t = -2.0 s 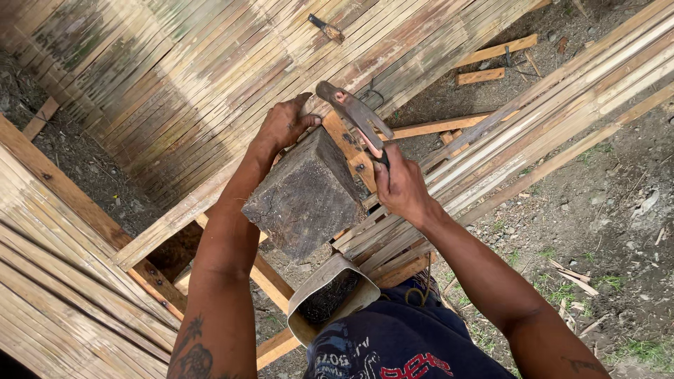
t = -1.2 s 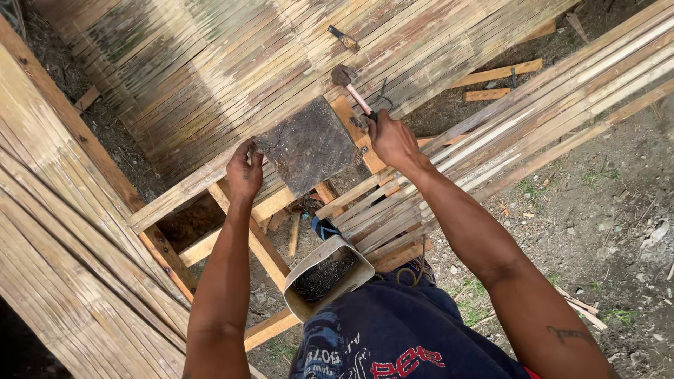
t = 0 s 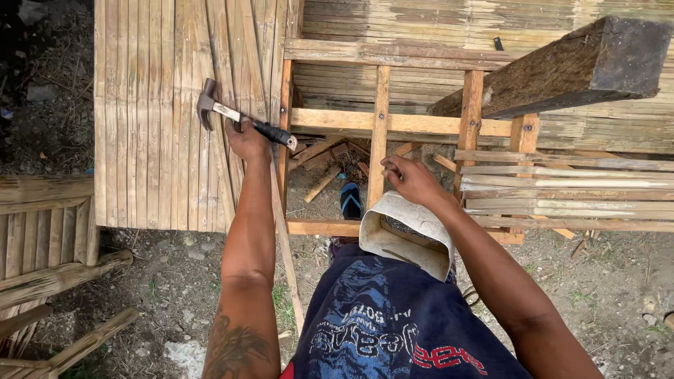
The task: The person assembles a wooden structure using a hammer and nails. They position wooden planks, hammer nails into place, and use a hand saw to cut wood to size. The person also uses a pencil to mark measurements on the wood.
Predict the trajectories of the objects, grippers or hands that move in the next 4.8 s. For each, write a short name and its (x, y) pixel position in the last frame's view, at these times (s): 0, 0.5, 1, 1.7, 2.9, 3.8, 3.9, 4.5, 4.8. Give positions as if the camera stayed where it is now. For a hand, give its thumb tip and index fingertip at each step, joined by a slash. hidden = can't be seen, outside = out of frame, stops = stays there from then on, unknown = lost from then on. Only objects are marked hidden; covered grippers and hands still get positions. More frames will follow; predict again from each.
hand saw with orange and black handle: hidden hidden hidden hidden outside outside outside (457, 234) (330, 199)
left hand: (249, 119)/(236, 115) (492, 171)/(500, 166) outside outside outside outside outside (524, 300)/(499, 289) (407, 262)/(398, 257)
right hand: (387, 173)/(385, 162) (498, 195)/(501, 181) outside outside outside outside outside (589, 298)/(564, 292) (470, 240)/(462, 234)

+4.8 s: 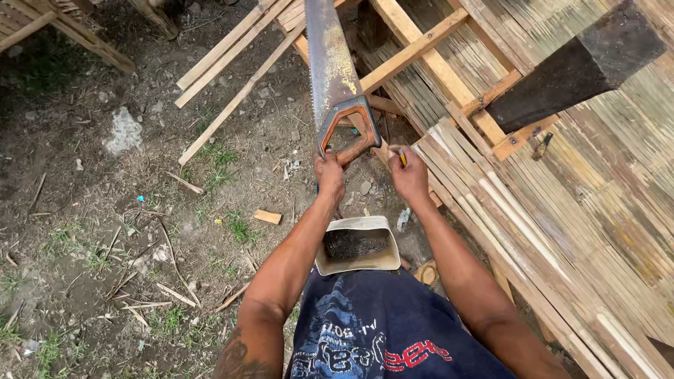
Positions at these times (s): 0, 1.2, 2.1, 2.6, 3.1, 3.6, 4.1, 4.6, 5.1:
hand saw with orange and black handle: (333, 65) outside stops
yellow pencil: (403, 159) (470, 212) (492, 275) (537, 200) (503, 158) (497, 148) (487, 142) (493, 125) (491, 123)
long bamboo slat: hidden hidden hidden (516, 159) (482, 113) (497, 133) (497, 115) (502, 119) (489, 115)
left hand: (332, 152)/(331, 150) (482, 177)/(494, 180) (495, 225)/(502, 222) (463, 111)/(481, 102) (445, 65)/(465, 65) (464, 100)/(472, 96) (473, 95)/(472, 94) (472, 91)/(472, 89) (472, 98)/(474, 97)
right hand: (390, 155)/(390, 149) (473, 197)/(469, 196) (496, 262)/(492, 256) (543, 190)/(535, 188) (501, 146)/(495, 145) (488, 139)/(487, 138) (505, 131)/(475, 138) (490, 120)/(494, 112) (487, 116)/(492, 109)

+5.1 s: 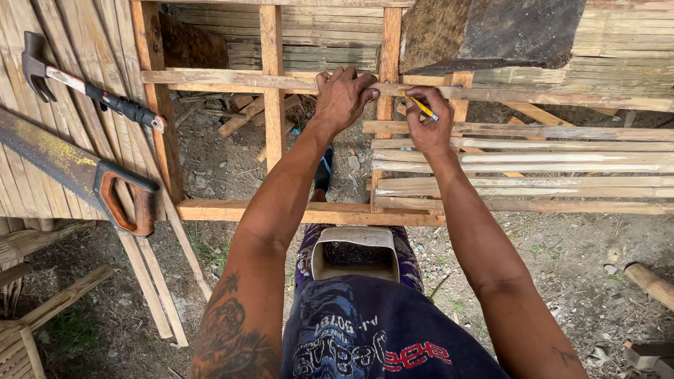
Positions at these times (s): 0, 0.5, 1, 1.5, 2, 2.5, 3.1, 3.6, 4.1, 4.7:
yellow pencil: (423, 108) (417, 95) (421, 90) (414, 93) (415, 97) (529, 139) (271, 242) (43, 343) (118, 226) (73, 218)
long bamboo slat: (411, 91) (431, 90) (432, 76) (430, 81) (426, 82) (435, 140) (352, 217) (299, 249) (200, 176) (121, 206)
left hand: (378, 94)/(376, 83) (378, 93)/(370, 87) (393, 82)/(375, 80) (391, 86)/(372, 86) (390, 87)/(373, 85) (399, 149)/(378, 138) (304, 262)/(290, 253) (266, 277)/(265, 264) (222, 244)/(220, 240) (140, 251)/(138, 253)
right hand: (412, 103)/(410, 94) (408, 94)/(410, 95) (410, 92)/(413, 90) (408, 89)/(409, 85) (412, 95)/(413, 91) (508, 135)/(511, 122) (289, 223)/(277, 207) (91, 320)/(80, 306) (142, 217)/(134, 212) (99, 210)/(96, 203)

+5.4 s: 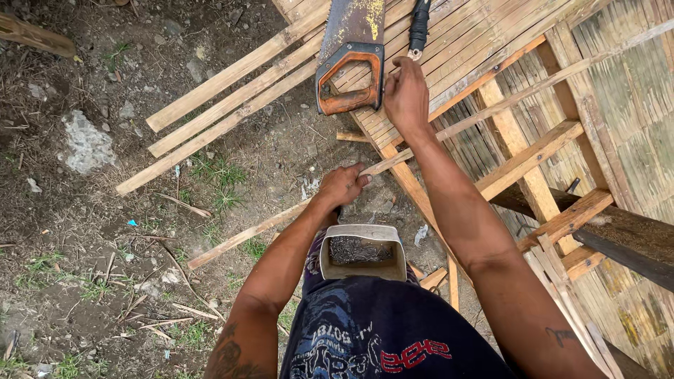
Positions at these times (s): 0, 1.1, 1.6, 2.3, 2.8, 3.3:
hand saw with orange and black handle: (356, 29) (415, 212) (425, 226) (428, 231) (414, 220) (399, 209)
long bamboo slat: (442, 135) (436, 154) (438, 156) (444, 152) (445, 155) (442, 138)
left hand: (369, 178)/(364, 170) (395, 190)/(390, 197) (392, 191)/(395, 193) (394, 197)/(394, 196) (398, 197)/(394, 193) (386, 190)/(385, 193)
right hand: (389, 78)/(396, 68) (478, 277)/(487, 268) (462, 280)/(468, 276) (469, 284)/(465, 274) (465, 278)/(465, 273) (460, 267)/(466, 265)

